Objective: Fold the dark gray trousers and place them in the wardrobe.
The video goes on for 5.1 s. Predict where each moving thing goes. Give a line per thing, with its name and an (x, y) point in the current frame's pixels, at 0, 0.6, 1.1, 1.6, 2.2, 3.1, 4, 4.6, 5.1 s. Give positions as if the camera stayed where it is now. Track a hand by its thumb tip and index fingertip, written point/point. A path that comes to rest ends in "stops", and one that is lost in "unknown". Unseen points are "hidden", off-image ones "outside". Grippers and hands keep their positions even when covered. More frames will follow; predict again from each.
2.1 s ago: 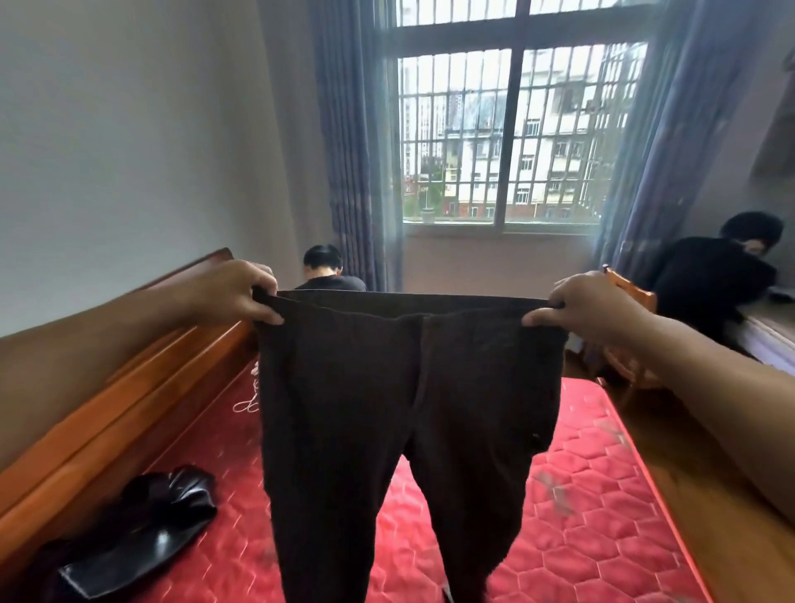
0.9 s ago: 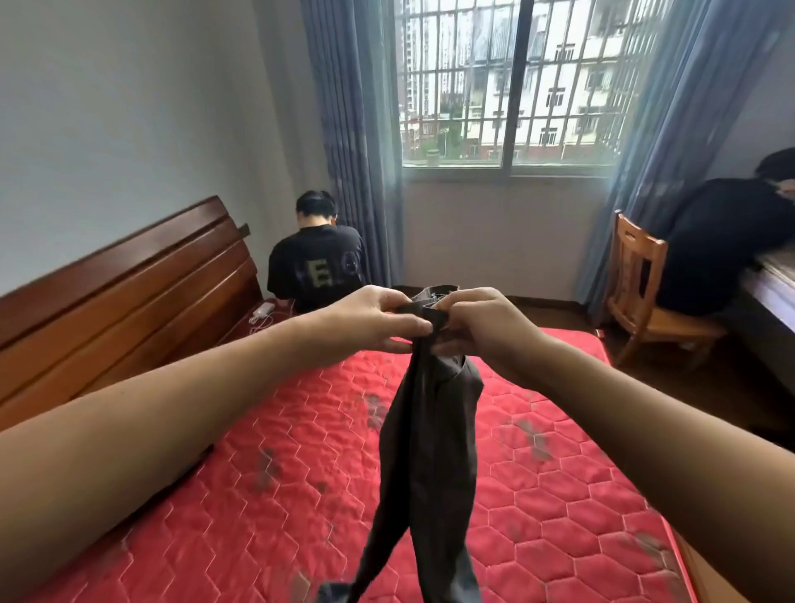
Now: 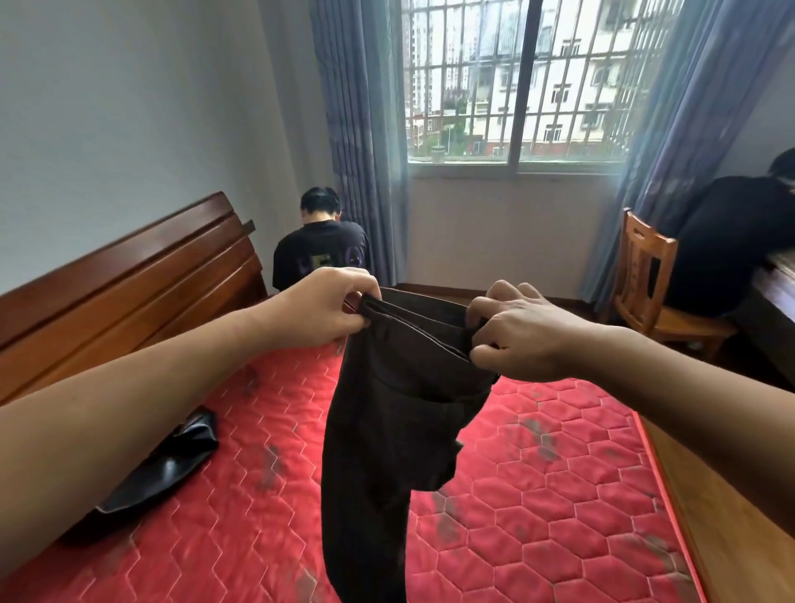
dark gray trousers: (391, 438) (297, 416) (291, 394) (291, 382) (343, 381) (294, 359) (253, 366) (292, 381) (297, 369)
left hand: (371, 318)/(382, 315) (266, 301)/(269, 293) (265, 279)/(283, 254) (293, 302)/(341, 233) (335, 262)/(352, 247) (250, 243)/(261, 221) (263, 248)/(270, 234) (296, 285)/(309, 267) (256, 245)/(284, 213)
right hand: (476, 346)/(496, 368) (380, 313)/(388, 324) (358, 308)/(386, 304) (327, 270)/(342, 261) (415, 402)/(417, 405) (411, 366)/(405, 358) (342, 388)/(343, 389) (347, 275)/(339, 256) (405, 284)/(392, 253)

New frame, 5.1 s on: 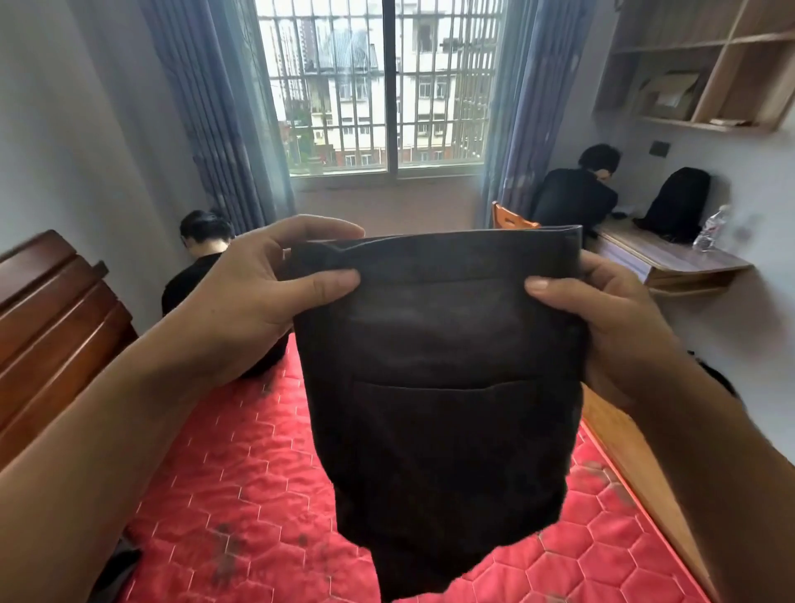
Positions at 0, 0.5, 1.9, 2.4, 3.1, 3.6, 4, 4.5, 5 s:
dark gray trousers: (441, 410) (459, 439) (423, 520) (433, 564) (434, 555) (435, 576) (435, 580) (434, 567) (434, 546)
left hand: (353, 283)/(364, 242) (419, 296)/(418, 282) (415, 482)/(408, 465) (420, 515)/(413, 495) outside outside outside outside outside/(422, 589)
right hand: (534, 294)/(510, 266) (531, 296)/(518, 280) (422, 482)/(424, 461) (427, 502)/(429, 481) outside outside outside outside outside/(455, 584)

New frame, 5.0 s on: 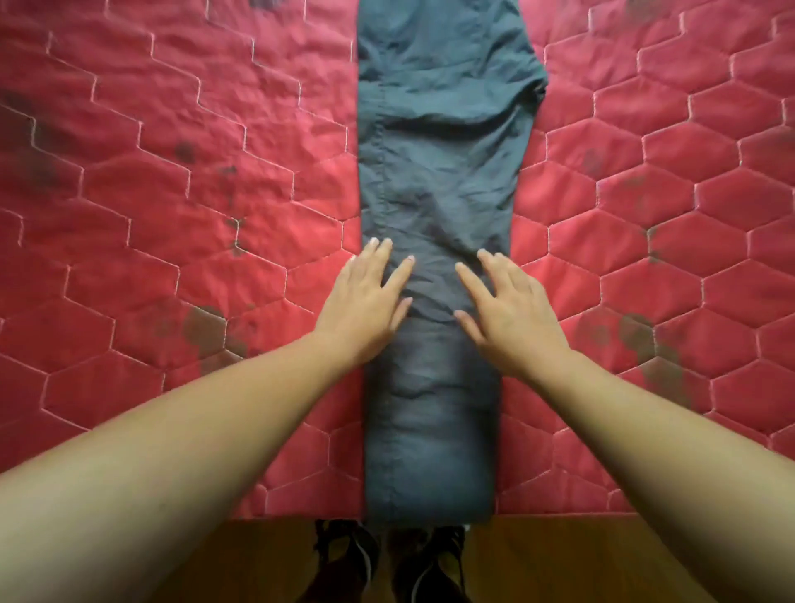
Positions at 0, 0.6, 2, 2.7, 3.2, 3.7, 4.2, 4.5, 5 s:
dark gray trousers: (437, 224) (437, 224) (437, 224) (437, 224) (429, 236) (438, 231) (439, 204) (438, 208) (441, 169)
left hand: (407, 301)/(403, 265) (408, 149)/(395, 119) (418, 9)/outside (397, 351)/(391, 302) (389, 479)/(406, 462) (397, 496)/(416, 499) (402, 360)/(383, 346) (395, 365)/(399, 347) (390, 214)/(394, 215)
right hand: (460, 314)/(467, 269) (457, 155)/(467, 125) outside (457, 333)/(482, 292) (461, 477)/(453, 452) (507, 458)/(489, 495) (472, 355)/(499, 333) (465, 332)/(463, 334) (492, 204)/(474, 216)

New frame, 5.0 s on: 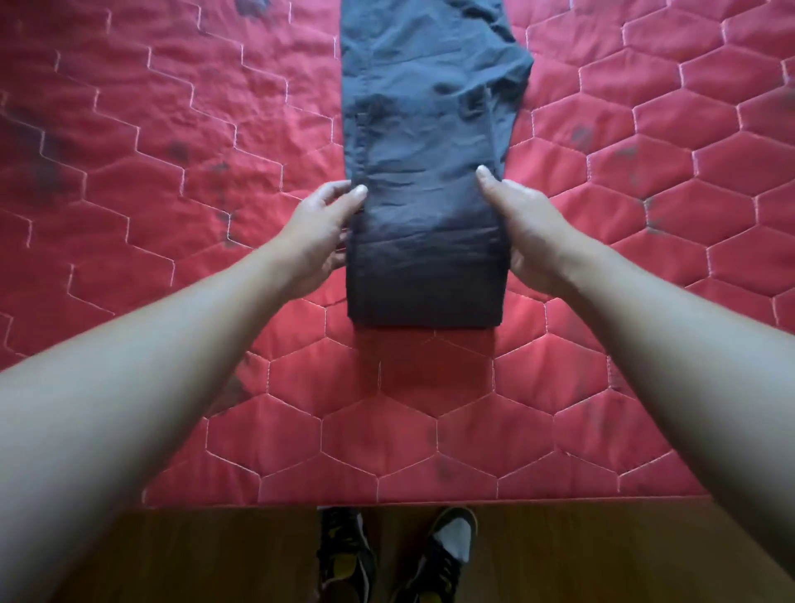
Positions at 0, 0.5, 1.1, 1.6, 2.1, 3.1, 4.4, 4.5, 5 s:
dark gray trousers: (426, 155) (433, 171) (431, 173) (429, 149) (428, 125) (427, 99) (428, 152) stops
left hand: (367, 193)/(371, 194) (377, 311)/(371, 304) (414, 331)/(397, 280) (406, 230)/(383, 191) (379, 174)/(381, 179) (381, 213)/(392, 224) (395, 119)/(376, 100) (405, 82)/(381, 44) (388, 71)/(366, 31)
right hand: (468, 175)/(455, 193) (475, 285)/(478, 288) (446, 330)/(458, 279) (457, 244)/(474, 206) (460, 174)/(472, 173) (464, 199)/(462, 215) (445, 130)/(455, 103) (424, 97)/(433, 58) (430, 60)/(444, 31)

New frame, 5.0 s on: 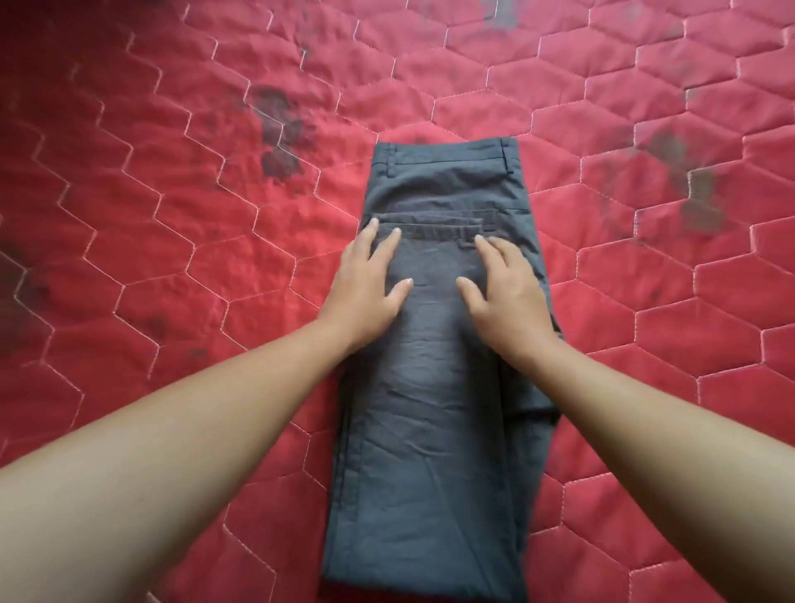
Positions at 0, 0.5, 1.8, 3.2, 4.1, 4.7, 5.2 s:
dark gray trousers: (441, 361) (444, 362) (441, 337) (445, 330) (452, 249) (441, 237) (442, 237)
left hand: (408, 280)/(392, 230) (399, 230)/(387, 219) (413, 216)/(397, 171) (338, 527)/(352, 506) (370, 241)/(379, 212) (415, 194)/(404, 139) (404, 240)/(391, 194)
right hand: (458, 280)/(480, 243) (456, 240)/(468, 247) (439, 233)/(461, 192) (504, 551)/(481, 506) (516, 212)/(504, 207) (453, 200)/(472, 152) (467, 238)/(488, 197)

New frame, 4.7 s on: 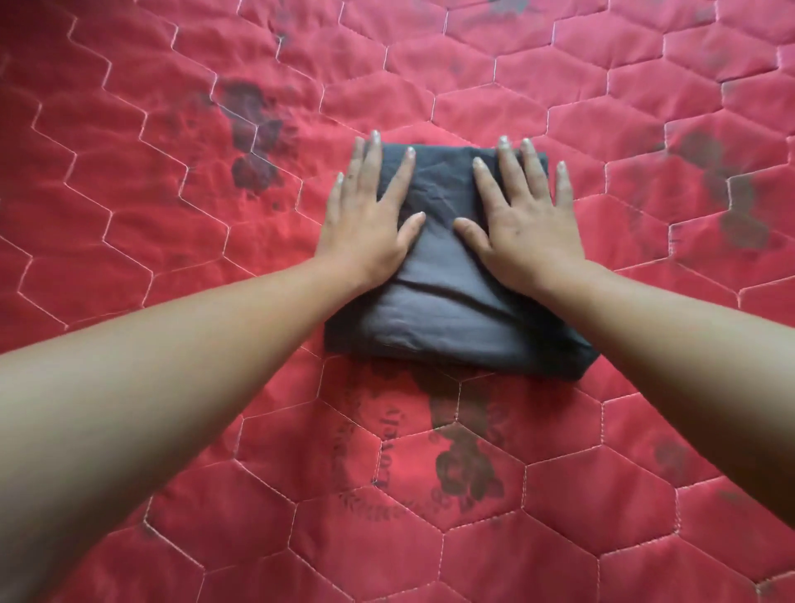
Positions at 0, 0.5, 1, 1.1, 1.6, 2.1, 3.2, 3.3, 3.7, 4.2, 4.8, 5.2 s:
dark gray trousers: (447, 261) (448, 260) (455, 325) (450, 366) (442, 438) (448, 450) (527, 226) (539, 160) (460, 389) (453, 372) (452, 376) (453, 379)
left hand: (417, 214)/(403, 149) (404, 268)/(388, 213) (372, 350)/(357, 297) (365, 400)/(351, 337) (412, 545)/(405, 461) (428, 397)/(415, 323) (385, 250)/(400, 194) (381, 281)/(410, 228) (385, 489)/(389, 444) (415, 417)/(399, 349) (433, 342)/(424, 281) (409, 360)/(392, 297)
right hand: (461, 219)/(481, 162) (478, 265)/(502, 215) (519, 357)/(564, 342) (517, 412)/(568, 399) (457, 555)/(488, 460) (448, 383)/(473, 316) (694, 226)/(678, 157) (697, 260)/(674, 190) (473, 503)/(496, 500) (433, 435)/(462, 362) (458, 349)/(486, 287) (491, 364)/(529, 309)

